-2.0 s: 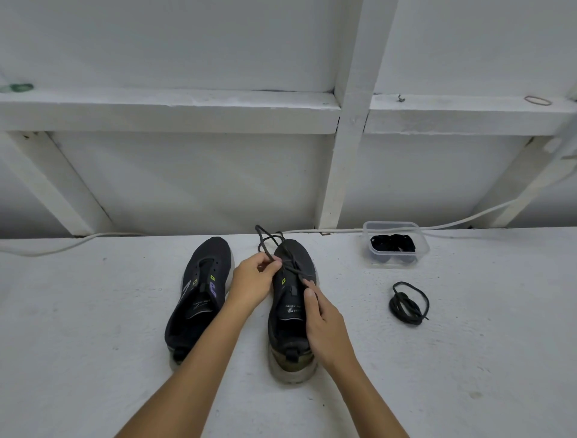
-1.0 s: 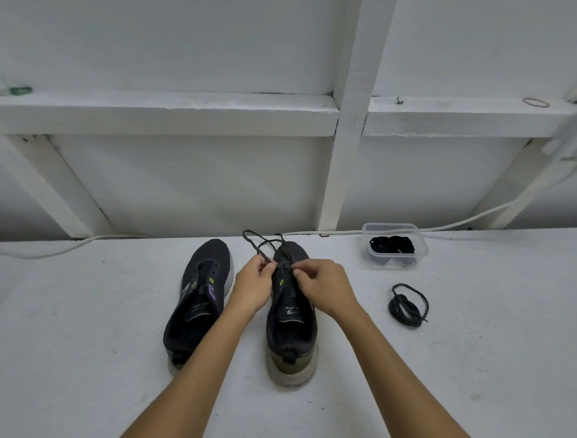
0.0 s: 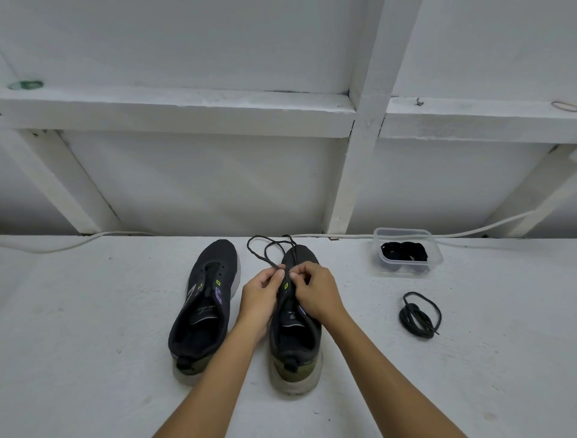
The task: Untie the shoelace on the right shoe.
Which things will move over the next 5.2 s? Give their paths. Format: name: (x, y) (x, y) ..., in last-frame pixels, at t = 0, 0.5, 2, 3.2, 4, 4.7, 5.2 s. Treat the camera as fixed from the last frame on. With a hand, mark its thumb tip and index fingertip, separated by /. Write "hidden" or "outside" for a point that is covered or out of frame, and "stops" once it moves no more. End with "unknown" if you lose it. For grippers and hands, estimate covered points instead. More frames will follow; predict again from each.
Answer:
dark gray round shoelace: (274, 253) (276, 252) (275, 253) (278, 254) (285, 252) (288, 250) (296, 250)
left hand: (282, 273)/(285, 267) (280, 272)/(286, 270) (282, 274)/(287, 271) (296, 288)/(290, 263) stops
right hand: (294, 274)/(290, 277) (295, 274)/(290, 276) (293, 273)/(292, 275) (310, 276)/(313, 277) (346, 266)/(343, 265) (337, 260)/(331, 263) (351, 265)/(342, 267)

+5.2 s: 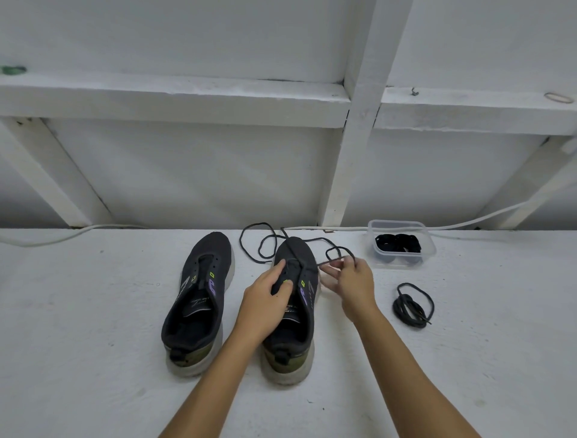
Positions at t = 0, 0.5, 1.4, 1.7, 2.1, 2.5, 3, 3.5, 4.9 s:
dark gray round shoelace: (290, 242) (290, 242) (292, 242) (293, 243) (294, 243) (297, 243) (302, 242) (305, 241) (308, 245)
left hand: (288, 280)/(283, 256) (288, 280)/(284, 257) (288, 280)/(283, 257) (288, 279)/(283, 256) (286, 279)/(282, 257) (287, 279)/(282, 257) (288, 281)/(284, 257) (301, 265)/(302, 261) (298, 263)/(300, 267)
right hand: (345, 257)/(336, 259) (332, 255)/(328, 259) (338, 257)/(330, 258) (309, 264)/(307, 267) (307, 269)/(304, 266) (311, 265)/(307, 267) (314, 263)/(313, 267) (321, 264)/(316, 269) (308, 273)/(301, 268)

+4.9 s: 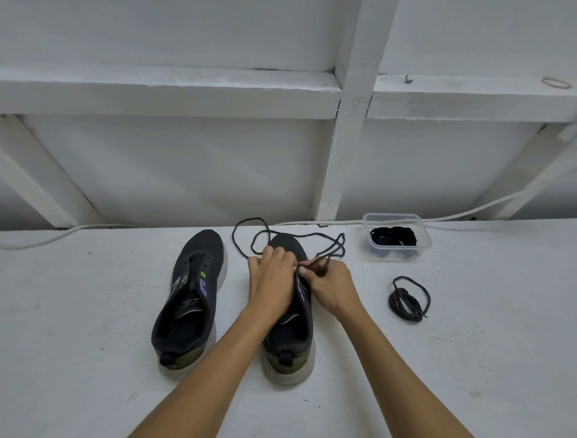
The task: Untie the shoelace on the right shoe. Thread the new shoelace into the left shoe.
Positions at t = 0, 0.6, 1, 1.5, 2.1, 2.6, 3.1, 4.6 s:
dark gray sneaker: (291, 312) (291, 314) (290, 314) (296, 350) stops
dark gray round shoelace: (302, 240) (301, 240) (300, 239) (308, 248) (318, 254) (349, 267) (327, 260) (316, 202)
left hand: (292, 260)/(293, 263) (291, 265)/(291, 266) (290, 266)/(292, 267) (313, 266)/(315, 266) (311, 287)/(312, 291) (359, 262)/(369, 273) (318, 216)/(319, 225) (316, 275)/(300, 288)
right hand: (302, 269)/(295, 264) (307, 263)/(302, 266) (309, 263)/(303, 265) (326, 262)/(319, 267) (319, 267)/(309, 279) (337, 246)/(329, 251) (321, 261)/(294, 268) (405, 136)/(274, 197)

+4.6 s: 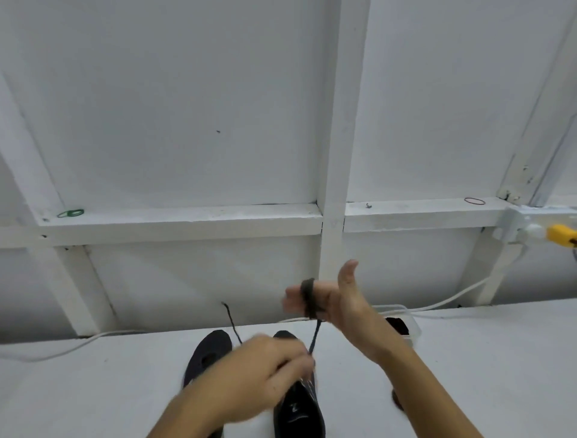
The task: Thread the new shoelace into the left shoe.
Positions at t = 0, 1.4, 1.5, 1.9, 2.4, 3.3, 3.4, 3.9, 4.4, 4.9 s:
dark gray round shoelace: (308, 301) (282, 360) (290, 339) (291, 349) (308, 359) (307, 395) (308, 395) (340, 399) (379, 406) (388, 398)
left hand: (313, 357)/(302, 371) (277, 313)/(280, 323) (281, 317)/(288, 319) (290, 365)/(282, 375) (295, 352)/(301, 371) (298, 389)/(304, 389) (298, 388)/(305, 386) (330, 384)/(343, 384) (365, 383)/(374, 395) (380, 383)/(388, 376)
right hand: (350, 262)/(279, 299) (307, 290)/(249, 373) (330, 272)/(253, 348) (310, 295)/(256, 356) (328, 294)/(291, 368) (300, 346)/(316, 393) (302, 345)/(315, 394) (333, 370)/(347, 398) (375, 367)/(379, 400) (385, 370)/(388, 390)

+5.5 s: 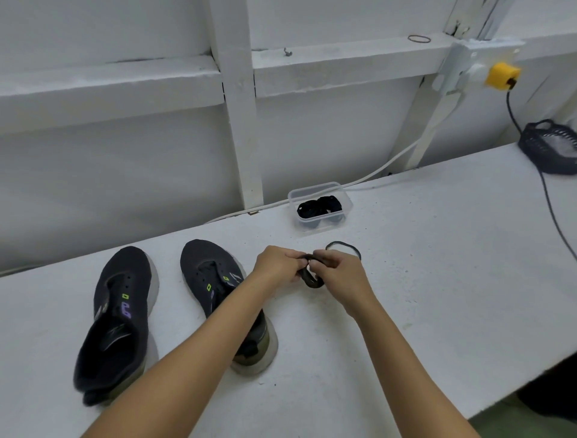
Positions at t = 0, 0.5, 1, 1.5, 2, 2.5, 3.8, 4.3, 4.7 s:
dark gray sneaker: (224, 300) (224, 300) (224, 300) (217, 310) (235, 317) (248, 315) stops
dark gray sneaker: (116, 325) (116, 325) (116, 325) (117, 328) (179, 324) (188, 331) stops
dark gray round shoelace: (312, 272) (305, 280) (299, 288) stops
flat black shoelace: (309, 209) (309, 209) (309, 209) (309, 209) (309, 209) (309, 209) (303, 200) (218, 208) (198, 244)
flat black shoelace: (330, 205) (330, 205) (330, 205) (330, 205) (330, 205) (330, 205) (311, 201) (227, 210) (206, 238)
left hand: (303, 262)/(307, 257) (299, 268)/(288, 272) (170, 297)/(149, 272) (142, 354)/(76, 337) (206, 356)/(167, 334) (136, 339)/(155, 332) (144, 326)/(145, 304) stops
right hand: (309, 262)/(310, 254) (314, 267)/(313, 258) (219, 305)/(223, 276) (213, 354)/(232, 275) (223, 355)/(236, 321) (269, 289)/(273, 276) (314, 190)/(309, 189) (231, 195)/(221, 191) (208, 240)/(199, 234)

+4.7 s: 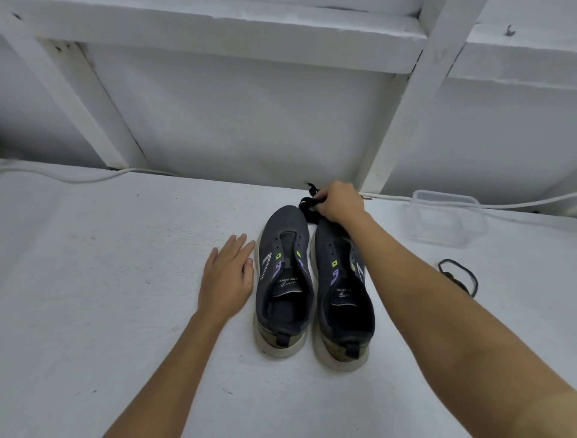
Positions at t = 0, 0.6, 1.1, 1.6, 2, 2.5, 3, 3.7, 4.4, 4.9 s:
flat black shoelace: (309, 208) (309, 212) (314, 211) (311, 196) (310, 182) (253, 170) (253, 219) stops
flat black shoelace: (317, 205) (326, 201) (332, 206) (339, 212) (341, 211) (305, 222) (310, 222) (319, 219) (337, 218) (328, 228)
left hand: (245, 260)/(251, 242) (242, 238)/(246, 227) (309, 204)/(308, 191) (303, 190)/(303, 189) (302, 171)/(303, 173) (244, 163)/(250, 163) (283, 237)/(294, 222) (296, 225)/(296, 241) (269, 228)/(271, 246) (258, 240)/(257, 257)
right hand: (319, 207)/(311, 199) (316, 201)/(317, 194) (331, 207)/(329, 201) (348, 216)/(340, 207) (346, 191)/(335, 180) (305, 228)/(304, 232) (302, 226)/(304, 238) (319, 222)/(325, 237) (350, 222)/(353, 232) (348, 234)/(350, 245)

